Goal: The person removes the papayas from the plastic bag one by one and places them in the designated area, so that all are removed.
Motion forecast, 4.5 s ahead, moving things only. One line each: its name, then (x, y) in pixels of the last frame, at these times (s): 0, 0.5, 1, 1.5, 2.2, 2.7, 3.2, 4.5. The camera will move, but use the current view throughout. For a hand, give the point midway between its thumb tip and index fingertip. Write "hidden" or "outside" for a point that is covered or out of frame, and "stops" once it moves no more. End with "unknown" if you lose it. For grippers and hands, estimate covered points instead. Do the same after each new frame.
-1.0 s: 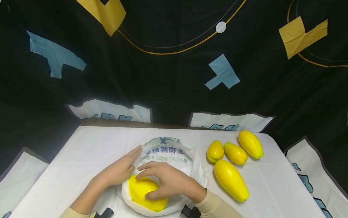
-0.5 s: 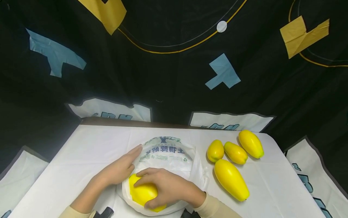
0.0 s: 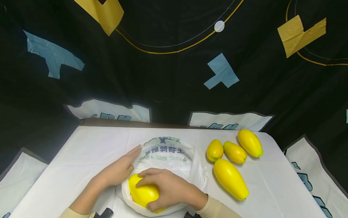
large yellow papaya: (147, 193) (152, 189) (162, 183) (175, 179) (198, 175) (221, 174) (239, 176) hidden
right hand: (138, 195) (145, 190) (155, 184) (168, 178) (192, 174) (213, 171) (230, 171) unknown

